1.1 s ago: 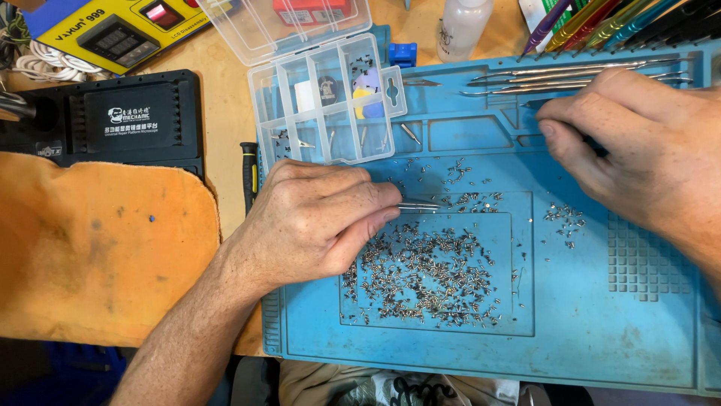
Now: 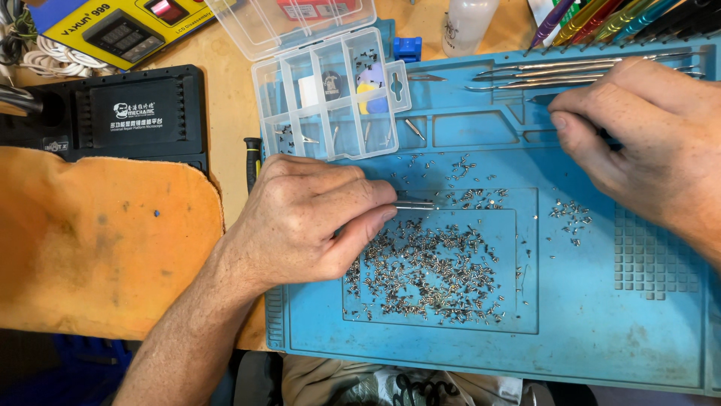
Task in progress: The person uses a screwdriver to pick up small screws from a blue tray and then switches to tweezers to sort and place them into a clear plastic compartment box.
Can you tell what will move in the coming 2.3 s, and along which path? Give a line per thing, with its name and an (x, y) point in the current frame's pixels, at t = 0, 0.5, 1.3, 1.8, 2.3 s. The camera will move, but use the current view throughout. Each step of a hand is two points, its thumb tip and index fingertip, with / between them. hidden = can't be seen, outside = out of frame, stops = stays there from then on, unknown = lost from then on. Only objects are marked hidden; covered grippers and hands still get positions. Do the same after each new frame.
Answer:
metal tweezers: (406, 204) (402, 202) (617, 188) (534, 174) (462, 205)
left hand: (392, 202)/(390, 202) (388, 196)/(386, 194) (602, 179)/(592, 183) (518, 180)/(515, 165) (443, 204)/(441, 201)
right hand: (560, 103)/(554, 108) (558, 103)/(555, 109) (707, 25)/(685, 60) (652, 54)/(635, 81) (562, 114)/(560, 121)

